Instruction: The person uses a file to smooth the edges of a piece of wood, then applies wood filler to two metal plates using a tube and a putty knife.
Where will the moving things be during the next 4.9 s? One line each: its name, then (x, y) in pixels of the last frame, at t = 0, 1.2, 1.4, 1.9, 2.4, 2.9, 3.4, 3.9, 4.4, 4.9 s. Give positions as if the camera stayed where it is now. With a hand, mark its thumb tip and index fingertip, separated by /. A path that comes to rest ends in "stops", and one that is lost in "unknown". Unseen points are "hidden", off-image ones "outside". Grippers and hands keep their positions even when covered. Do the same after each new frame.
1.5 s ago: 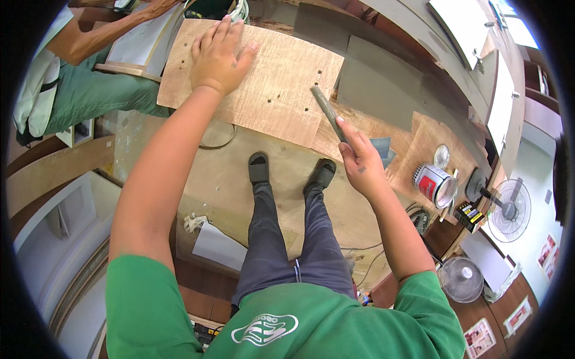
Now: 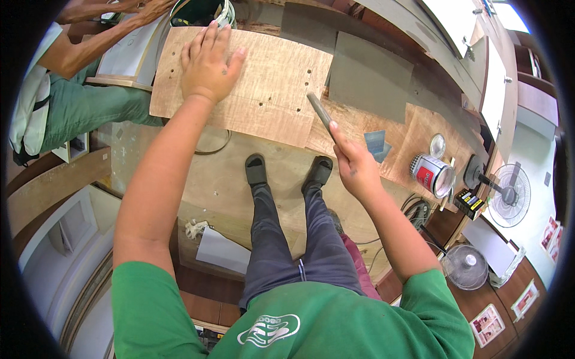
metal file with black handle: (334, 135) (322, 110) (320, 148) (332, 160) (329, 151) (319, 154) (317, 157) (315, 150) (321, 159) (315, 152)
right hand: (337, 149)/(332, 120) (325, 123)/(313, 95) (327, 161)/(314, 135) (331, 157)/(323, 156) (334, 161)/(328, 172) (325, 164)/(324, 183) (325, 167)/(329, 192) (323, 161)/(328, 185) (327, 167)/(332, 191) (323, 161)/(326, 185)

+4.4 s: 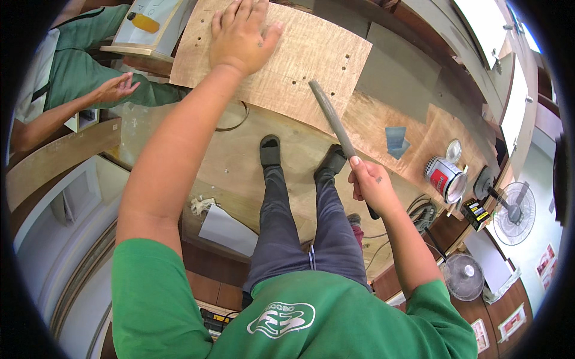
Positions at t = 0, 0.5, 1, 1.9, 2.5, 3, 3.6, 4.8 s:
metal file with black handle: (346, 146) (341, 138) (339, 154) (336, 152) (322, 139) (312, 125) (296, 128) (278, 129)
right hand: (352, 155)/(353, 180) (349, 149)/(348, 174) (353, 184)/(340, 188) (354, 178)/(348, 188) (333, 165)/(326, 177) (310, 166)/(327, 132) (285, 148)/(306, 110) (271, 132)/(300, 108)

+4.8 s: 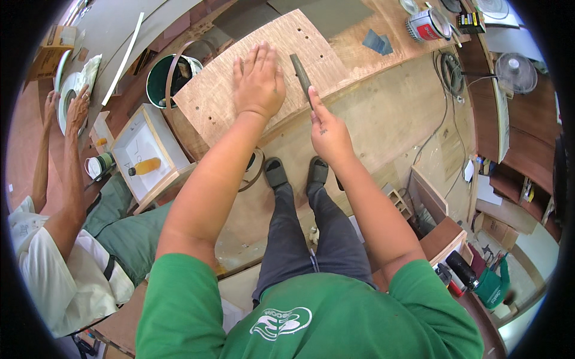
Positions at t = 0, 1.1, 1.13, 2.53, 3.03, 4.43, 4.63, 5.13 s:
metal file with black handle: (317, 115) (313, 121) (315, 127) (319, 117) (325, 150) (370, 152) (364, 150) (313, 146)
right hand: (315, 121)/(313, 89) (312, 127)/(310, 98) (313, 131)/(311, 103) (317, 122)/(314, 93) (321, 151)/(321, 123) (369, 162)/(364, 171) (363, 169)/(356, 164) (323, 161)/(315, 137)

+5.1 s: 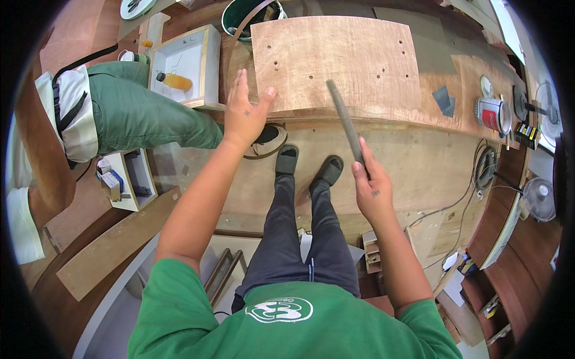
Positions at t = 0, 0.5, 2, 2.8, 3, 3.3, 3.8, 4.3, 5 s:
metal file with black handle: (356, 149) (332, 135) (320, 143) (313, 130) (309, 125) (309, 133) (311, 130) (307, 120) (414, 175)
left hand: (274, 91)/(247, 68) (289, 71)/(279, 72) (261, 60)/(270, 62) (268, 58)/(277, 58) (292, 65)/(282, 52) (292, 68)/(281, 55) (285, 63)/(272, 54) (267, 59)/(260, 51) (322, 56)/(302, 24)
right hand: (357, 168)/(363, 142) (332, 147)/(333, 115) (320, 155)/(311, 122) (314, 142)/(309, 108) (307, 135)/(309, 109) (316, 169)/(315, 186) (318, 164)/(321, 182) (317, 153)/(320, 172) (387, 190)/(384, 197)

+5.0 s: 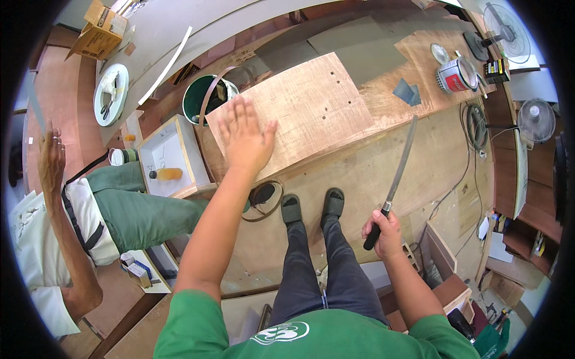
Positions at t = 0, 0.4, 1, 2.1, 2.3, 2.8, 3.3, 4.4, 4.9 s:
metal file with black handle: (394, 186) (377, 212) (398, 196) (357, 167) (352, 168) (355, 172) (351, 175) (352, 175) (363, 227)
left hand: (271, 121)/(244, 99) (358, 93)/(340, 64) (310, 107)/(292, 75) unknown
right hand: (375, 211)/(375, 217) (369, 230)/(370, 222) (390, 201)/(387, 202) (348, 158)/(338, 129) (346, 158)/(336, 129) (345, 165)/(335, 135) (343, 165)/(333, 136) (341, 165)/(332, 134) (353, 223)/(348, 196)

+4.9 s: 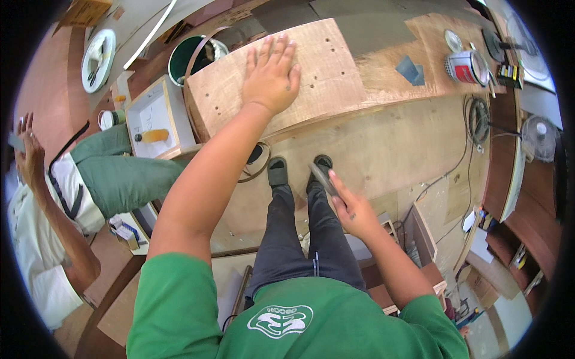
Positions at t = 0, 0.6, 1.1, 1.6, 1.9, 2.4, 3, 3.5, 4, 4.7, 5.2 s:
metal file with black handle: (344, 205) (357, 221) (296, 183) (291, 175) (278, 176) (266, 159) (376, 257) (387, 273) (452, 221) (453, 226) (431, 168)
plywood drawer with screw holes: (279, 75) (279, 75) (279, 75) (276, 87) (274, 86) (268, 82) (273, 81) stops
left hand: (296, 65)/(290, 40) (235, 113)/(216, 94) (237, 131)/(199, 118) (226, 122)/(206, 110) (219, 119)/(207, 106) (216, 117)/(210, 103) (264, 111)/(248, 82) (263, 85)/(229, 67) (384, 79)/(372, 49) (313, 90)/(283, 71) (271, 75)/(232, 64)
right hand: (334, 199)/(332, 170) (344, 210)/(345, 197) (295, 183)/(296, 199) (285, 162)/(287, 181) (273, 162)/(276, 182) (260, 150)/(264, 170) (371, 249)/(371, 260) (389, 269)/(386, 279) (449, 216)/(445, 226) (450, 220)/(448, 228) (428, 170)/(425, 161)

